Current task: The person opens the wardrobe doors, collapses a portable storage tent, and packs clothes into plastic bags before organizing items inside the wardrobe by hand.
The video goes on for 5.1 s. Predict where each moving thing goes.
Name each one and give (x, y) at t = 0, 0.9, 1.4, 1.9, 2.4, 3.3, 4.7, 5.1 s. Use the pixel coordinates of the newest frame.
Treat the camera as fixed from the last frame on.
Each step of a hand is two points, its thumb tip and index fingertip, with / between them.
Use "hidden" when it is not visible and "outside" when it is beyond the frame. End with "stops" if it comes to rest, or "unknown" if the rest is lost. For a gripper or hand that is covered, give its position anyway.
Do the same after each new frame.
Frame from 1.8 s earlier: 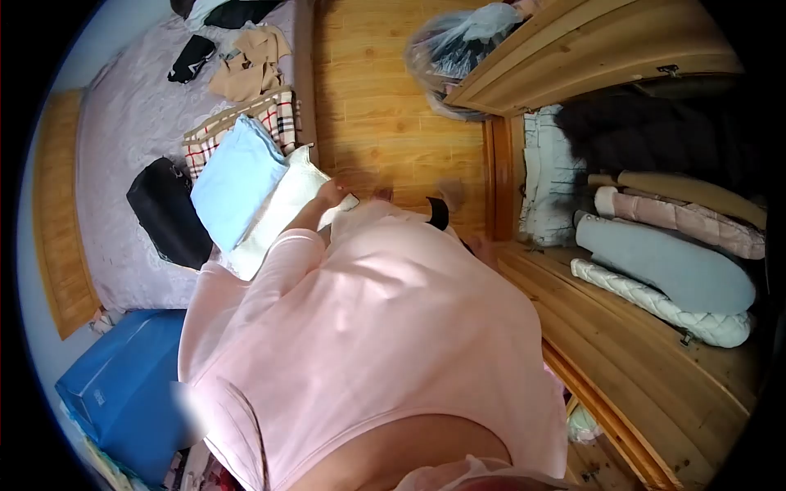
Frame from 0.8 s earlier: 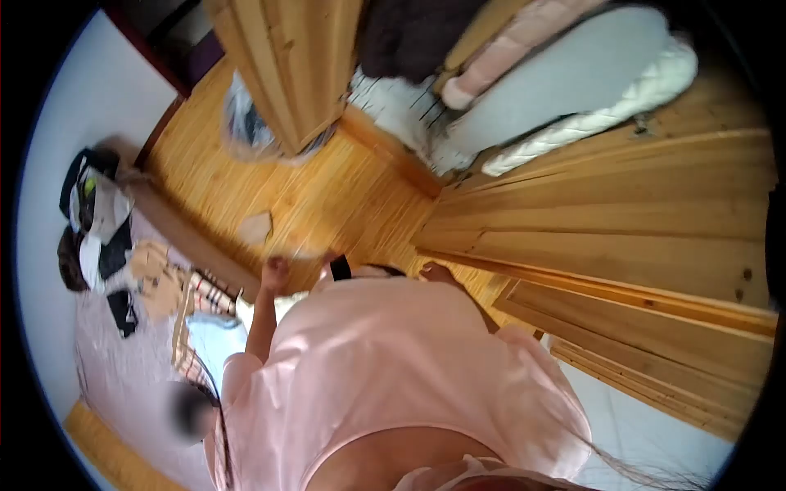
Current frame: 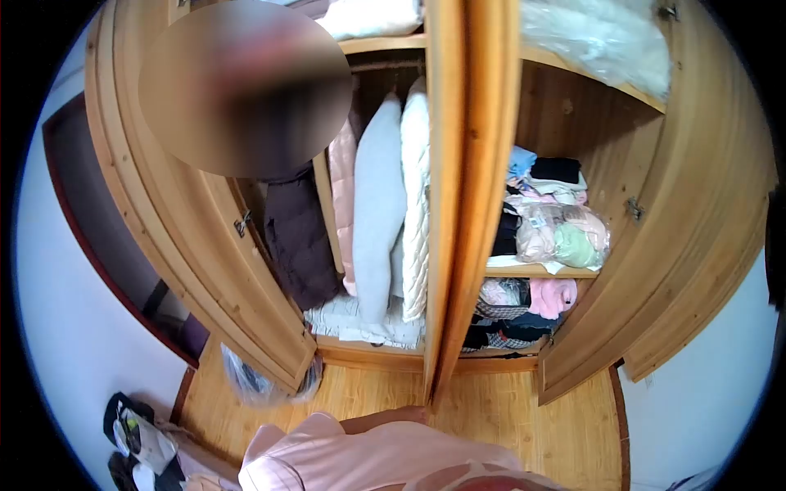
left hand: (389, 417)/(387, 416) outside/(583, 490) outside unknown
right hand: (519, 443)/(520, 449) outside outside unknown

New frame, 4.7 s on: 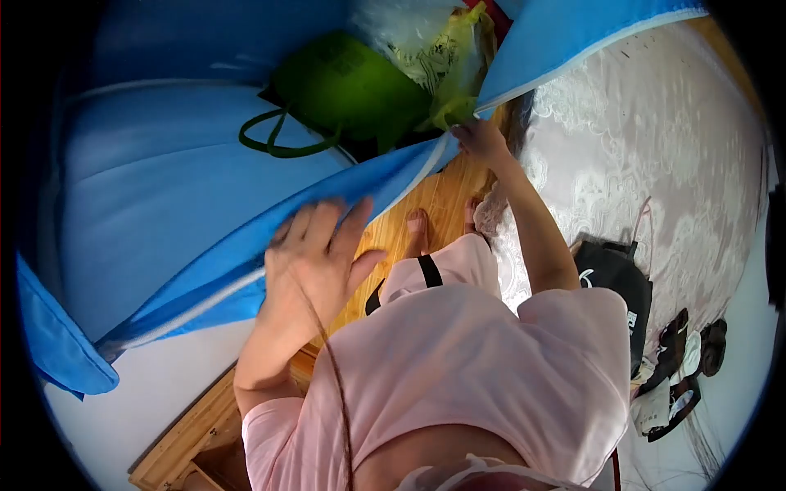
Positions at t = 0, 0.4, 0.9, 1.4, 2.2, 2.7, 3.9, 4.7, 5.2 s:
clear plastic bag: (403, 27) (383, 7) (396, 64) (490, 189) (471, 413) (406, 430) (378, 483) outside outside
blue fabric storage tent: (332, 196) (295, 199) (289, 214) (280, 215) (573, 123) stops
left hand: (372, 255)/(357, 211) (369, 213)/(346, 178) (384, 223)/(369, 184) (446, 235)/(450, 193) (512, 251)/(524, 250) (525, 395)/(532, 385) (434, 468)/(429, 466) (432, 480)/(434, 476) outside
right hand: (454, 133)/(459, 129) (407, 3)/outside (459, 139)/(454, 133) (516, 337)/(522, 330) (401, 485)/(406, 486) (324, 449)/(326, 444) (370, 470)/(381, 480) (378, 477)/(387, 480) outside/(443, 485)

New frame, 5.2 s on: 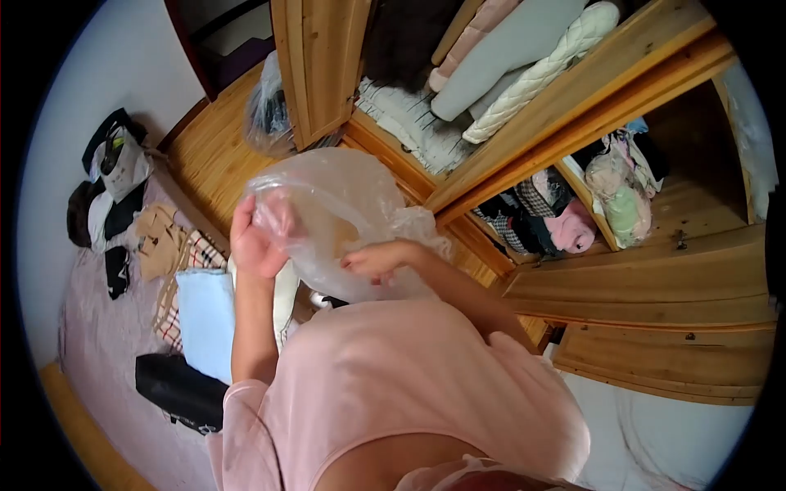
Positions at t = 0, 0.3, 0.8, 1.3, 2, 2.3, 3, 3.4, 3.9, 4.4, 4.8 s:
clear plastic bag: (338, 215) (328, 198) (294, 142) (307, 159) (342, 152) (338, 146) (323, 123) (314, 130) (352, 110) (338, 117) (335, 126)
white cloth with black branch pattern: (411, 125) (411, 125) (411, 125) (411, 125) (411, 125) (409, 116) (388, 120) (382, 123) (397, 116) (400, 144) (396, 147)
left hand: (252, 199)/(288, 188) (261, 222)/(256, 192) (211, 172)/(219, 165) (245, 155)/(257, 156) (321, 163)/(327, 173) (318, 149)/(324, 157) (338, 115)/(339, 119) (334, 136)/(332, 138) (396, 109)/(393, 105) (349, 125)/(352, 126) (342, 136)/(342, 137)
right hand: (352, 261)/(349, 263) (348, 169)/(338, 165) (303, 180)/(307, 172) (371, 192)/(373, 200) (384, 117)/(394, 96) (401, 110)/(406, 99) (407, 129)/(405, 117) (378, 142)/(370, 137) (336, 152)/(333, 153) (430, 108)/(436, 109) (429, 110)/(434, 108)

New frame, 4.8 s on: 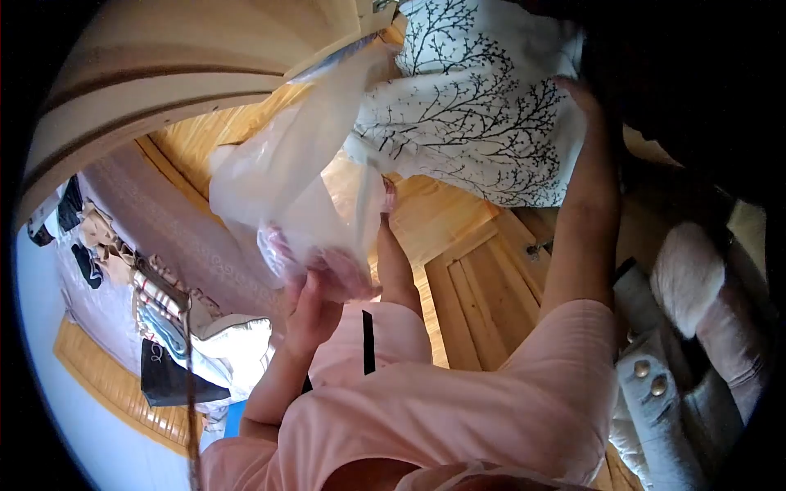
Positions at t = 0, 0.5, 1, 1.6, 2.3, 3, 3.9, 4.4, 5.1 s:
clear plastic bag: (295, 184) (253, 209) (211, 240) (207, 258) (207, 263) (228, 267) (226, 276) (237, 260) (240, 254)
white cloth with black branch pattern: (473, 117) (426, 177) (339, 228) (302, 215) (293, 226) (307, 213) (275, 230) (286, 208) (282, 211)
green garment with reflective stripes: hidden (495, 73) (495, 73) (495, 73) (495, 73) (495, 73) (495, 73) (457, 101) (406, 107)
bright orange garment: hidden (474, 8) (474, 8) (474, 8) (474, 8) (474, 8) (474, 8) (474, 8) (439, 55)
left hand: (307, 275)/(314, 245) (295, 253)/(290, 223) (260, 291)/(245, 261) (268, 363)/(261, 334) (228, 340)/(231, 319) (207, 377)/(204, 350) (181, 380)/(166, 349) (182, 365)/(186, 365) (199, 353)/(191, 330)
right hand: (571, 84)/(580, 82) (382, 264)/(378, 247) (333, 320)/(325, 314) (258, 324)/(255, 318) (288, 250)/(298, 231) (354, 207)/(374, 205) (413, 105)/(444, 93) (477, 107)/(493, 83) (438, 118)/(442, 93)

